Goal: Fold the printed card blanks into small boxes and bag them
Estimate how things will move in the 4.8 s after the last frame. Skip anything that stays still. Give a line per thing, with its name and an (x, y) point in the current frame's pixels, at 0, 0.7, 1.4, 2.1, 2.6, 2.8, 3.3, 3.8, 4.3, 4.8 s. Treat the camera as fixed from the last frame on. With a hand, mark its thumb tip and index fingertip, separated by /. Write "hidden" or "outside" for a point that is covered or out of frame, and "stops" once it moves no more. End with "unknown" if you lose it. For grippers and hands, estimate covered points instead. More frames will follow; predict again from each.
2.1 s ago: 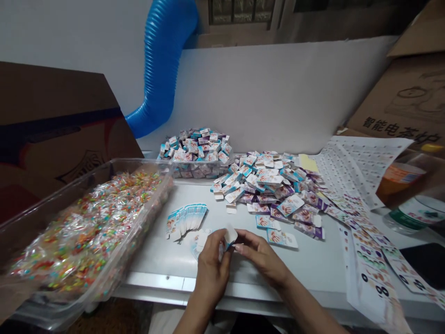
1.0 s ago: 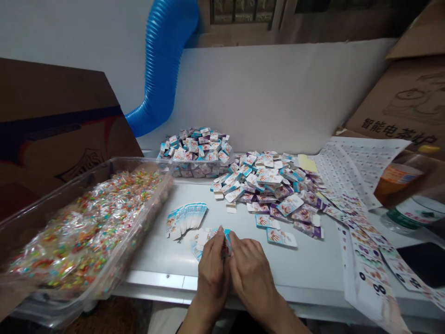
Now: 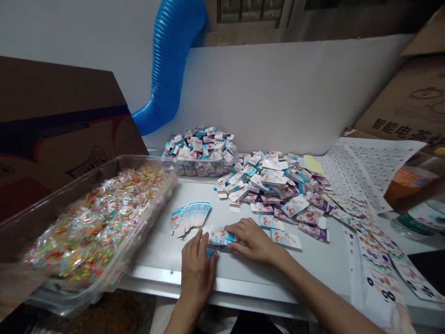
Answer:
blue and white card box: (220, 237) (236, 239) (241, 242) (237, 236) (236, 240) (236, 242) (234, 245) hidden hidden hidden
blue and white card box: hidden hidden hidden hidden hidden hidden hidden (219, 237) (224, 228) (235, 239)
left hand: (213, 251)/(210, 233) (229, 242)/(234, 224) (231, 246)/(240, 235) (233, 247)/(236, 231) (232, 251)/(232, 229) (235, 251)/(231, 230) (230, 254)/(216, 227) (211, 247)/(204, 231) (225, 235)/(225, 231) (233, 251)/(231, 229)
right hand: (230, 245)/(224, 230) (237, 227)/(241, 242) (246, 240)/(238, 239) (241, 241)/(235, 227) (240, 240)/(234, 227) (242, 248)/(235, 227) (247, 229)/(240, 210) (231, 248)/(224, 230) (232, 240)/(227, 235) (237, 234)/(234, 237)

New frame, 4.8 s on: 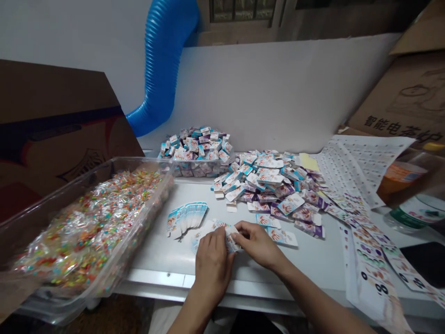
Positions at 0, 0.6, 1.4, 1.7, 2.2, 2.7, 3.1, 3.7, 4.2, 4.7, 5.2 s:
blue and white card box: (231, 239) (232, 237) (227, 246) (227, 247) (226, 253) (250, 160) hidden hidden hidden hidden hidden
blue and white card box: hidden hidden hidden hidden hidden (221, 231) (215, 230) (228, 240) (232, 238) (229, 237) (225, 243)
left hand: (229, 251)/(227, 229) (227, 253)/(228, 231) (228, 254)/(225, 230) (228, 255)/(226, 233) (228, 262)/(224, 233) (210, 251)/(195, 229) (213, 247)/(210, 238) (227, 252)/(221, 229) (223, 250)/(227, 232) (227, 248)/(225, 230) (227, 252)/(222, 230)
right hand: (233, 235)/(231, 238) (235, 235)/(233, 239) (233, 240)/(226, 229) (234, 241)/(225, 231) (235, 261)/(222, 241) (240, 214)/(235, 202) (224, 234)/(222, 231) (229, 233)/(231, 243) (233, 239)/(233, 244) (236, 235)/(226, 237) (232, 238)/(225, 228)

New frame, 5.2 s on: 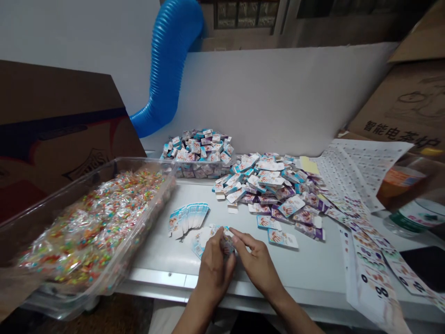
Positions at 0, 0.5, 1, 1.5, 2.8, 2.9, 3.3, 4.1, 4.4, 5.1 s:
blue and white card box: hidden hidden (218, 235) (220, 241) (231, 237) (229, 237) (230, 238) (226, 248) (227, 249) hidden
left hand: (229, 252)/(225, 231) (227, 256)/(225, 234) (207, 248)/(201, 234) (219, 238)/(220, 240) (226, 253)/(225, 232) (226, 252)/(227, 232) (226, 253)/(227, 232) (225, 257)/(225, 235) (227, 263)/(223, 237) (213, 242)/(212, 240)
right hand: (235, 239)/(227, 228) (235, 258)/(225, 236) (224, 240)/(221, 220) (224, 237)/(221, 236) (233, 234)/(231, 241) (233, 235)/(230, 241) (232, 239)/(224, 229) (237, 256)/(226, 235) (236, 256)/(224, 238) (222, 240)/(219, 239)

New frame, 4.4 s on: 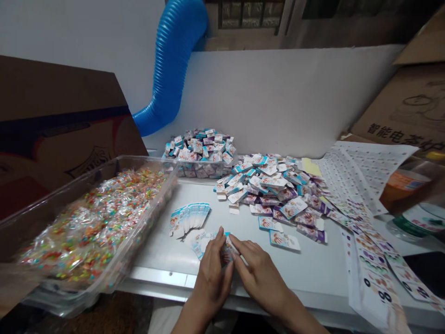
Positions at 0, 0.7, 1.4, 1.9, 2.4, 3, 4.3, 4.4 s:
blue and white card box: hidden (218, 242) (229, 247) (234, 240) (234, 242) (229, 250) hidden hidden
left hand: (228, 263)/(225, 237) (214, 242)/(214, 240) (227, 256)/(227, 233) (230, 253)/(229, 234) (231, 253)/(229, 234) (231, 256)/(226, 231) (212, 240)/(204, 234) (211, 236)/(207, 230)
right hand: (238, 257)/(226, 238) (223, 240)/(220, 239) (231, 242)/(230, 242) (235, 239)/(236, 244) (234, 241)/(226, 237) (235, 248)/(225, 235) (221, 254)/(221, 226) (222, 253)/(226, 223)

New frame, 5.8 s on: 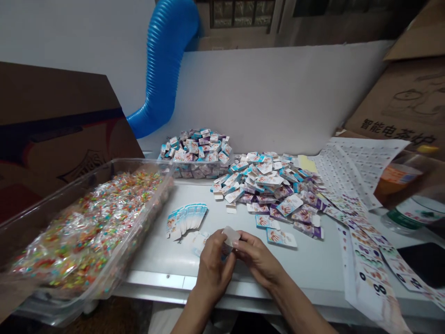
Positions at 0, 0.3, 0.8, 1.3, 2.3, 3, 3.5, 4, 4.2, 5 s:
blue and white card box: (231, 238) (225, 244) (226, 246) (224, 250) hidden hidden hidden hidden hidden hidden
blue and white card box: hidden hidden hidden hidden (211, 240) (222, 240) (231, 244) (233, 256) (236, 260) (237, 242)
left hand: (228, 252)/(229, 236) (227, 254)/(222, 232) (227, 255)/(224, 232) (226, 262)/(221, 234) (200, 244)/(196, 237) (222, 255)/(218, 230) (222, 261)/(226, 233) (224, 260)/(232, 246) (225, 266)/(235, 249) (230, 258)/(232, 234)
right hand: (233, 241)/(225, 236) (232, 240)/(223, 230) (232, 245)/(222, 233) (232, 261)/(219, 239) (214, 248)/(212, 223) (226, 237)/(229, 247) (232, 244)/(235, 253) (235, 258)/(235, 261) (236, 262)/(236, 264) (238, 241)/(236, 245)

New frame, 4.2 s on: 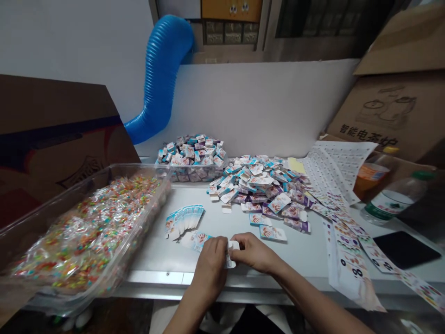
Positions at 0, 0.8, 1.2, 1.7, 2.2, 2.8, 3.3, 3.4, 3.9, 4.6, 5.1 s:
blue and white card box: (232, 252) (232, 236) (228, 230) (219, 238) (224, 246) (217, 273) (262, 157) (262, 150) hidden hidden hidden
blue and white card box: hidden (201, 241) (201, 241) (201, 241) (201, 241) (201, 241) (201, 241) (201, 241) (209, 240) (228, 218) (231, 221)
left hand: (222, 260)/(230, 244) (226, 252)/(228, 230) (225, 243)/(224, 227) (222, 249)/(219, 224) (226, 261)/(226, 232) (225, 284)/(225, 248) (209, 268)/(207, 246) (205, 267)/(206, 250) (194, 256)/(195, 245) (229, 231)/(224, 211) (227, 235)/(229, 215)
right hand: (232, 254)/(231, 256) (234, 236)/(232, 239) (232, 232)/(225, 227) (227, 235)/(224, 226) (233, 254)/(227, 234) (228, 285)/(224, 255) (270, 190)/(266, 182) (253, 205)/(255, 194) (211, 246)/(210, 229) (236, 210)/(229, 219) (235, 219)/(233, 222)

